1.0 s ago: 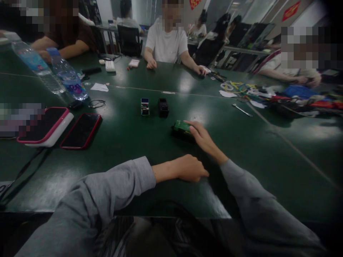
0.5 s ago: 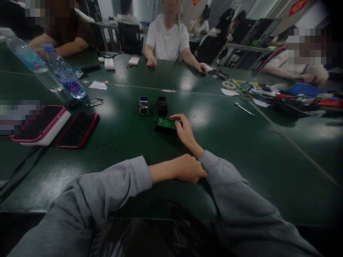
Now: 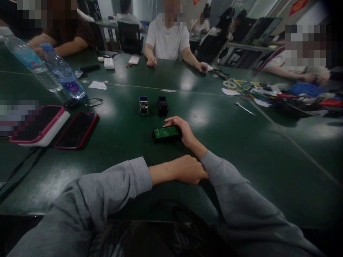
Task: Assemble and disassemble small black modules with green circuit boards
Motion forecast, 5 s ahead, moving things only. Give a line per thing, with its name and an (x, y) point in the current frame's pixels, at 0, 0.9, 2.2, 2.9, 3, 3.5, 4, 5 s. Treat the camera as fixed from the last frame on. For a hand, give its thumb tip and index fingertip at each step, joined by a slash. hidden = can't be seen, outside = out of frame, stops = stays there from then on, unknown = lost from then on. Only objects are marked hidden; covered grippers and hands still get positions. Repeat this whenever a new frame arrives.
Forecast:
green circuit board module with small screen: (166, 132) (159, 134) stops
black module casing: (162, 106) (163, 107) (171, 113) (262, 158) (268, 160) (307, 176) stops
green circuit board module with small screen: (144, 105) (144, 105) (144, 105) (144, 105) (144, 105) (144, 105) (144, 105) (162, 109)
right hand: (174, 118)/(166, 121) (163, 120)/(166, 111) (179, 109)/(179, 110) (248, 164)/(254, 147) unknown

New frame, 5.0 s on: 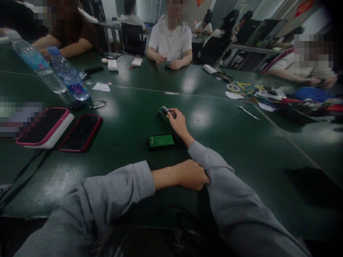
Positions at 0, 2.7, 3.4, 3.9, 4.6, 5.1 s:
green circuit board module with small screen: (161, 141) (158, 134) (152, 122) (159, 120) (156, 120) (156, 124)
black module casing: (162, 146) (152, 138) (154, 125) (157, 124) (155, 129) (156, 132)
black module casing: (314, 186) hidden (174, 127) (173, 130) (167, 130) (168, 131)
green circuit board module with small screen: (165, 113) hidden (175, 119) (169, 120) (165, 119) (166, 120)
left hand: (202, 181)/(201, 183) (180, 142)/(182, 138) (161, 125)/(148, 104) (165, 125)/(160, 103) (159, 115)/(159, 109) (160, 116)/(161, 110)

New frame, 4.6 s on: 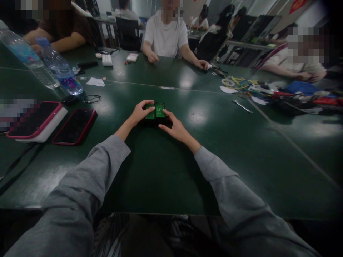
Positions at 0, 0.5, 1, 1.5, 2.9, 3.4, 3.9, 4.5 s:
green circuit board module with small screen: (151, 113) (151, 117) (150, 116) (150, 116) (157, 119) (159, 120) stops
black module casing: (150, 121) (151, 125) (150, 124) (150, 124) (155, 124) (158, 124) stops
black module casing: (160, 120) (161, 121) (161, 122) (160, 118) (164, 114) (163, 113) (163, 113) (160, 112)
left hand: (154, 108)/(154, 102) (155, 109)/(156, 104) (154, 107)/(155, 105) (154, 107)/(155, 106) (154, 101)/(158, 104) (153, 100)/(159, 105) (151, 98)/(158, 103) (149, 99)/(156, 106)
right hand: (159, 126)/(162, 110) (160, 125)/(161, 114) (159, 126)/(161, 115) (154, 131)/(153, 118) (169, 116)/(169, 125) (175, 111)/(172, 121) (172, 113)/(172, 119) (157, 131)/(165, 110)

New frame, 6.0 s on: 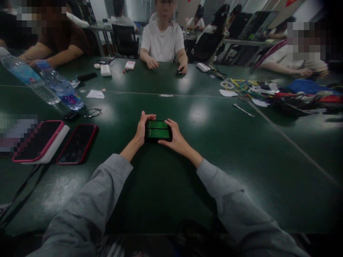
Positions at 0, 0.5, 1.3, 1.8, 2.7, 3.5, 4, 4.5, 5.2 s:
green circuit board module with small screen: (158, 133) (159, 133) (158, 134) (158, 135) (169, 123) (169, 122) (164, 120) (156, 116) (141, 111)
black module casing: (156, 139) (157, 138) (159, 139) (158, 141) (169, 132) (170, 133) (166, 132) (157, 127) (141, 117)
black module casing: (159, 125) (159, 125) (159, 125) (159, 126) (178, 121) (178, 122) (177, 124) (176, 124) (168, 126)
green circuit board module with small screen: (158, 125) (158, 124) (158, 125) (159, 126) (177, 118) (178, 118) (179, 120) (179, 121) (170, 125)
left hand: (143, 111)/(155, 117) (146, 112)/(156, 118) (149, 113)/(155, 116) (150, 113)/(155, 115) (158, 121)/(159, 119) (168, 135)/(165, 123) (165, 132)/(160, 120) (159, 127)/(153, 116) (150, 124)/(150, 114)
right hand: (158, 144)/(164, 121) (159, 143)/(165, 121) (171, 132)/(176, 114) (164, 144)/(170, 116) (176, 125)/(178, 119) (176, 124)/(176, 119) (173, 126)/(178, 121) (177, 129)/(178, 121) (175, 133)/(173, 119)

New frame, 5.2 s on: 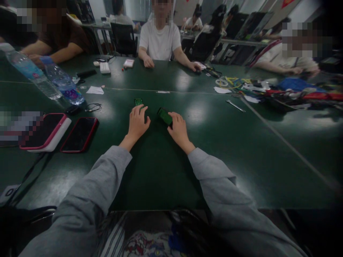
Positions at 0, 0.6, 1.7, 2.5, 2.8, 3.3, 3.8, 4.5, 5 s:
green circuit board module with small screen: (138, 104) (138, 106) (138, 106) (137, 104) (138, 104) (139, 102) (137, 106) (146, 109) (148, 110)
black module casing: (138, 107) (138, 112) (138, 112) (137, 107) (138, 109) (142, 109) (138, 113) (143, 109) (149, 112)
black module casing: (163, 119) (169, 115) (190, 102) (168, 107) (166, 111) (167, 110) (166, 112) stops
green circuit board module with small screen: (165, 116) (167, 119) (185, 113) stops
left hand: (147, 117)/(147, 108) (155, 123)/(159, 116) (151, 117)/(156, 115) (147, 117)/(147, 108) (146, 117)/(146, 107) (147, 117)/(145, 107) (141, 114)/(134, 104) (147, 114)/(139, 103) (153, 119)/(154, 108)
right hand: (170, 125)/(168, 113) (171, 121)/(174, 111) (185, 111)/(187, 102) (168, 116)/(167, 106) (166, 117)/(168, 109) (166, 116)/(169, 109) stops

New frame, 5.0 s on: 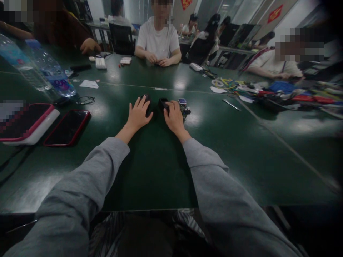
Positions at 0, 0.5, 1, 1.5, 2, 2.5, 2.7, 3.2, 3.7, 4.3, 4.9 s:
black module casing: (146, 104) (152, 95) (134, 101) (131, 102) (133, 100) (135, 102) (136, 102) (134, 101) (139, 104) (138, 104) (135, 100)
left hand: (150, 114)/(152, 102) (152, 108)/(159, 104) (139, 107)/(144, 103) (152, 113)/(156, 110) (138, 105)/(141, 100) (140, 108)/(141, 104) (141, 107)/(143, 103) (150, 112)/(155, 107) (142, 106)/(145, 100) (143, 105)/(143, 99) (151, 110)/(152, 106)
right hand: (166, 109)/(165, 103) (165, 114)/(164, 104) (166, 112)/(167, 103) (166, 113)/(167, 103) (157, 114)/(154, 103) (151, 119)/(147, 109) (151, 118)/(148, 109) (165, 114)/(164, 104) (174, 109)/(175, 98) (179, 109)/(180, 101) (167, 111)/(164, 104)

